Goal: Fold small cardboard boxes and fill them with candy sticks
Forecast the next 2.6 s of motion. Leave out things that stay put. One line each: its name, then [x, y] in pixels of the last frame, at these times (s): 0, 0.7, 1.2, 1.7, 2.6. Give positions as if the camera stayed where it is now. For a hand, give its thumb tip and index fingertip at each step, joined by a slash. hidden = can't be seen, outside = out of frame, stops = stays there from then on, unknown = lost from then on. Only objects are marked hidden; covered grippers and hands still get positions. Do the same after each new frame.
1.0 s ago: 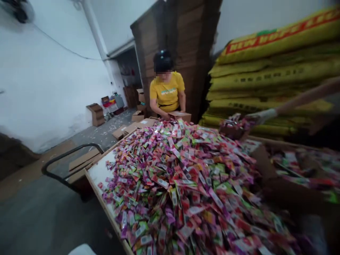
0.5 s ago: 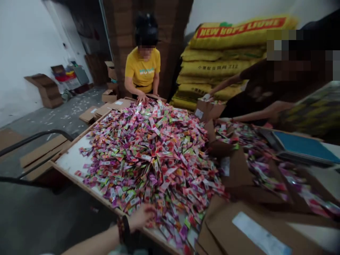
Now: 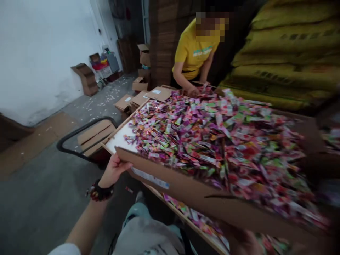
small brown cardboard box with white label: [207, 198] [133, 161] [145, 168] [142, 165] [147, 156]
left hand: [133, 166]/[133, 155] [117, 140]/[120, 143] [130, 154]/[129, 160] [132, 147]/[133, 141] [139, 169]/[155, 153]

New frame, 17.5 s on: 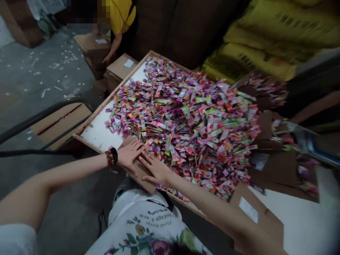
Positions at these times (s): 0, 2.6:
small brown cardboard box with white label: [139, 164] [131, 157]
left hand: [139, 171]/[147, 148] [111, 165]/[117, 163]
right hand: [142, 177]/[139, 155] [143, 116]/[138, 106]

